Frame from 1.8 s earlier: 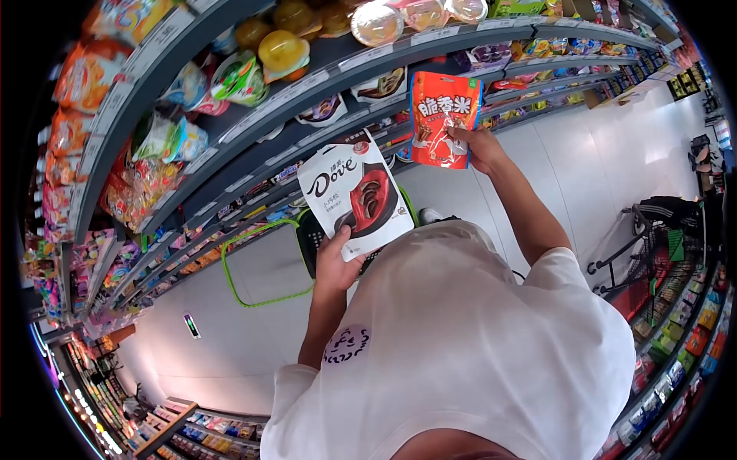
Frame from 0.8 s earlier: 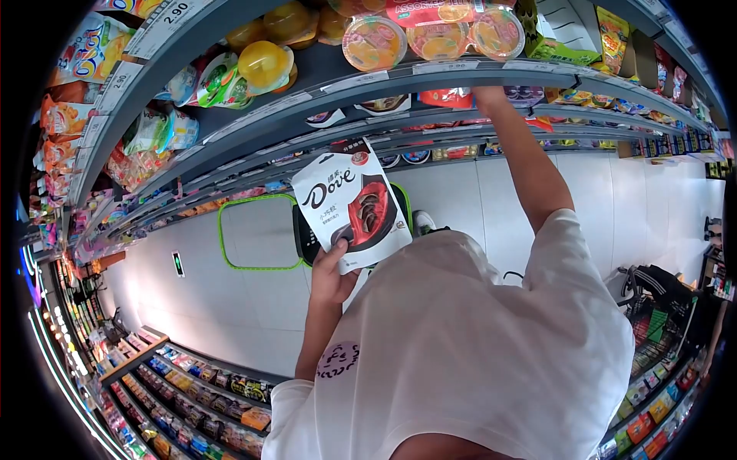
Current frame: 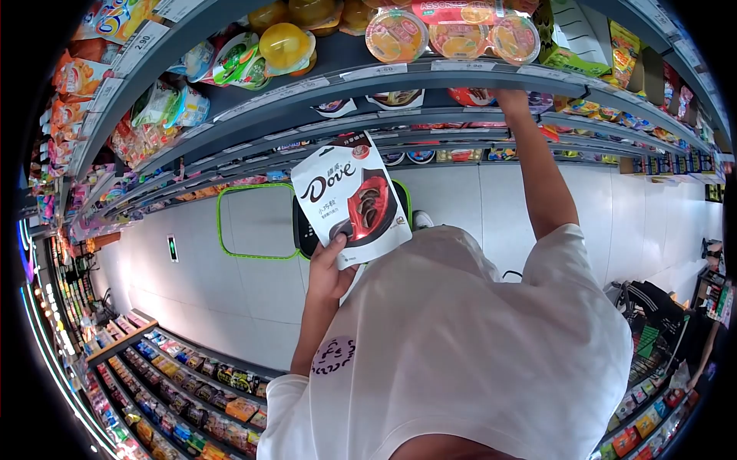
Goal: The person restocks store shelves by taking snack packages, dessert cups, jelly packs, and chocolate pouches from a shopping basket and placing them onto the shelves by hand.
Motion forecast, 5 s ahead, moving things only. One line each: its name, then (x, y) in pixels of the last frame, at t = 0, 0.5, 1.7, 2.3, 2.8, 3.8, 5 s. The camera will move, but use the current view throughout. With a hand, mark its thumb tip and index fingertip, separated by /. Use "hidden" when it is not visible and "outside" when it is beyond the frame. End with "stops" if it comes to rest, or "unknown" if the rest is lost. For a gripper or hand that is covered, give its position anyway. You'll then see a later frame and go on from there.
white Dove chocolate pouch: (351, 199) (354, 205) (373, 207) (373, 217) (327, 235) (254, 232) (267, 143)
left hand: (343, 237)/(344, 217) (350, 243)/(350, 222) (375, 238)/(372, 228) (359, 236)/(366, 231) (309, 253)/(325, 247) (240, 252)/(251, 245) (258, 238)/(265, 230)
right hand: (489, 78)/(491, 69) (496, 107)/(511, 92) (400, 230)/(392, 220) (395, 227)/(392, 226) (339, 238)/(347, 244) (268, 229)/(274, 231) (275, 138)/(286, 138)

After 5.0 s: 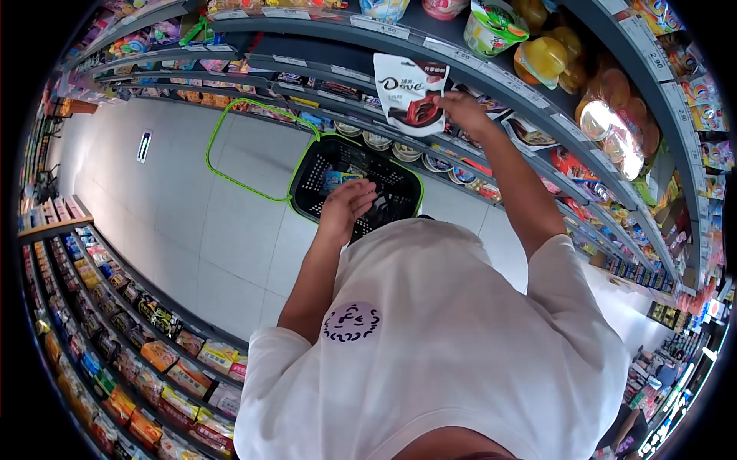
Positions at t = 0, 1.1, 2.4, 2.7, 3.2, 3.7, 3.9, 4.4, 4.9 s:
white Dove chocolate pouch: (411, 94) (426, 79) stops
left hand: (355, 186)/(364, 181) (350, 194)/(358, 189) (340, 211)/(348, 208) (323, 238)/(325, 236) (309, 247)/(312, 246) (320, 259)/(322, 256) (322, 261)/(325, 259) (345, 226)/(341, 225) (336, 213)/(335, 210)
right hand: (434, 98)/(435, 105) (456, 69)/(455, 72) (411, 199)/(404, 197) (392, 226)/(387, 226) (431, 242)/(429, 243) (427, 224)/(427, 224) (413, 228)/(413, 228) (379, 217)/(387, 216) (375, 199)/(383, 197)

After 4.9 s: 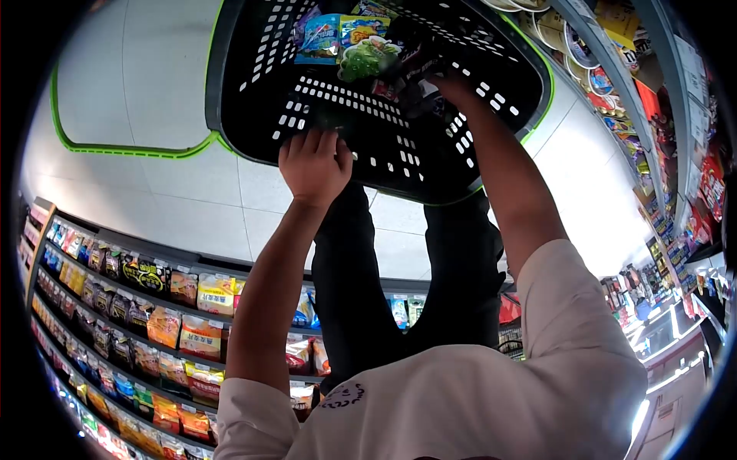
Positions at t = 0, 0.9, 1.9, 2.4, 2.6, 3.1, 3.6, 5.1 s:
large Snickers 12-pack bag: (415, 80) (428, 96) outside hidden hidden hidden hidden hidden
small Snickers 7-pack bag: (421, 92) (439, 100) outside hidden hidden hidden hidden hidden
left hand: (337, 143)/(334, 133) (371, 157)/(362, 150) outside unknown
right hand: (422, 73)/(434, 65) (428, 119)/(436, 126) outside unknown

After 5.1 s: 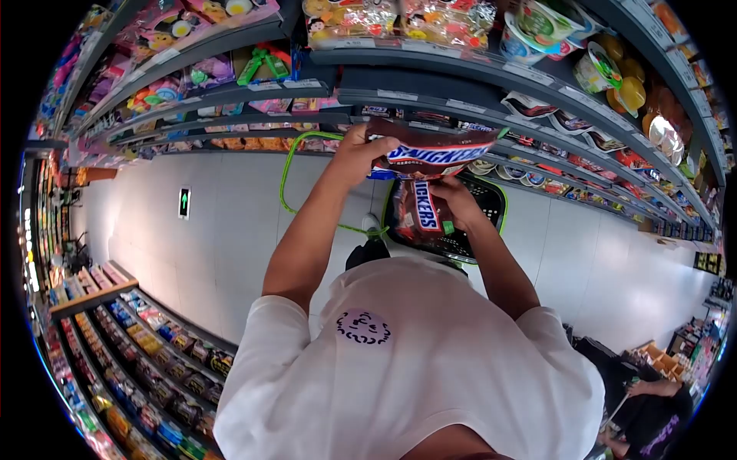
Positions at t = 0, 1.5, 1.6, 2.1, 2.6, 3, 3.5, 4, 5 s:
large Snickers 12-pack bag: (428, 152) (368, 77) (370, 77) (376, 76) stops
small Snickers 7-pack bag: (424, 209) (401, 134) (410, 142) (437, 152) (476, 185) (445, 159) (435, 166) (437, 171) (454, 130)
left hand: (393, 140)/(400, 131) (347, 54)/(345, 52) (345, 57)/(339, 54) (360, 96)/(334, 73) (439, 188)/(446, 182) (425, 167)/(427, 163) (421, 176)/(421, 175) (418, 177)/(421, 177) (428, 122)/(429, 125)
right hand: (430, 186)/(424, 178) (408, 125)/(407, 110) (423, 133)/(420, 117) (462, 142)/(452, 136) (516, 149)/(499, 126) (509, 172)/(485, 160) (468, 182)/(463, 173) (480, 178)/(471, 180) (487, 124)/(479, 127)

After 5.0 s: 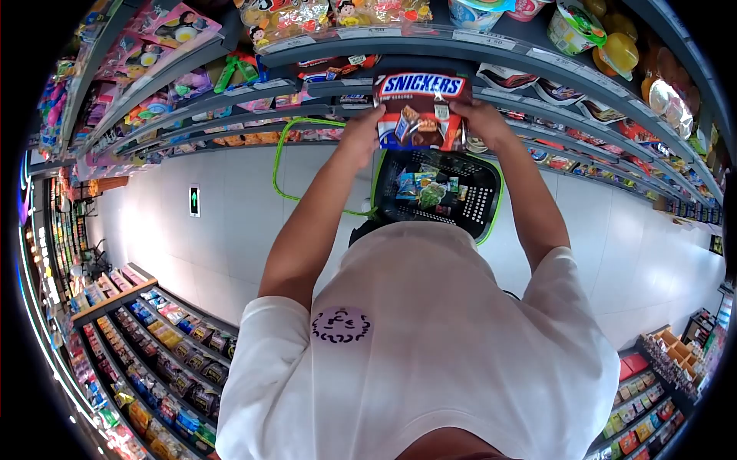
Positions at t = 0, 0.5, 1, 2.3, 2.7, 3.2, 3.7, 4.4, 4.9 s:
small Snickers 7-pack bag: (420, 110) (420, 68) (413, 65) hidden hidden (416, 63) stops
left hand: (384, 107)/(389, 110) (392, 61)/(388, 55) (380, 134)/(372, 120) (322, 235)/(323, 231) (336, 242)/(336, 239) (457, 242)/(456, 235) (378, 239)/(377, 242) (389, 214)/(389, 214) (393, 221)/(391, 223)
right hand: (452, 101)/(448, 105) (454, 48)/(455, 52) (450, 57)/(449, 56) (421, 242)/(421, 239) (433, 241)/(433, 240) (507, 243)/(506, 241) (496, 246)/(494, 243) (476, 242)/(476, 238) (479, 216)/(477, 214)

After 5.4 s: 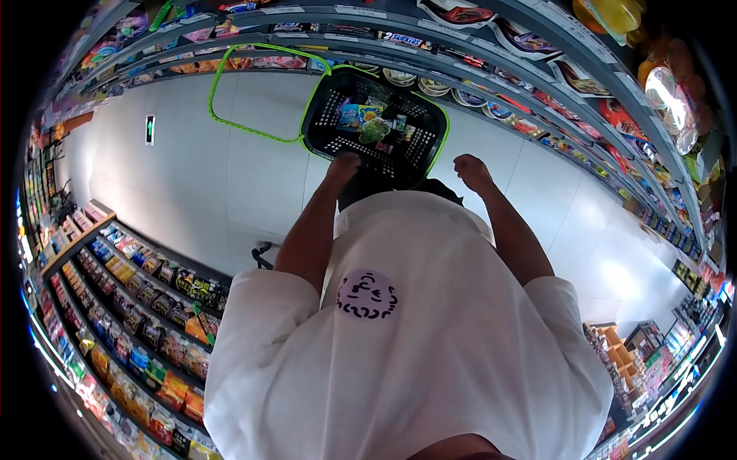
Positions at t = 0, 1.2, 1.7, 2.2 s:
left hand: (358, 165)/(359, 165) (291, 125)/(296, 125) (267, 141)/(269, 141) (285, 145)/(288, 145)
right hand: (457, 164)/(454, 163) (415, 180)/(417, 176) (420, 204)/(419, 201) (398, 188)/(398, 189)

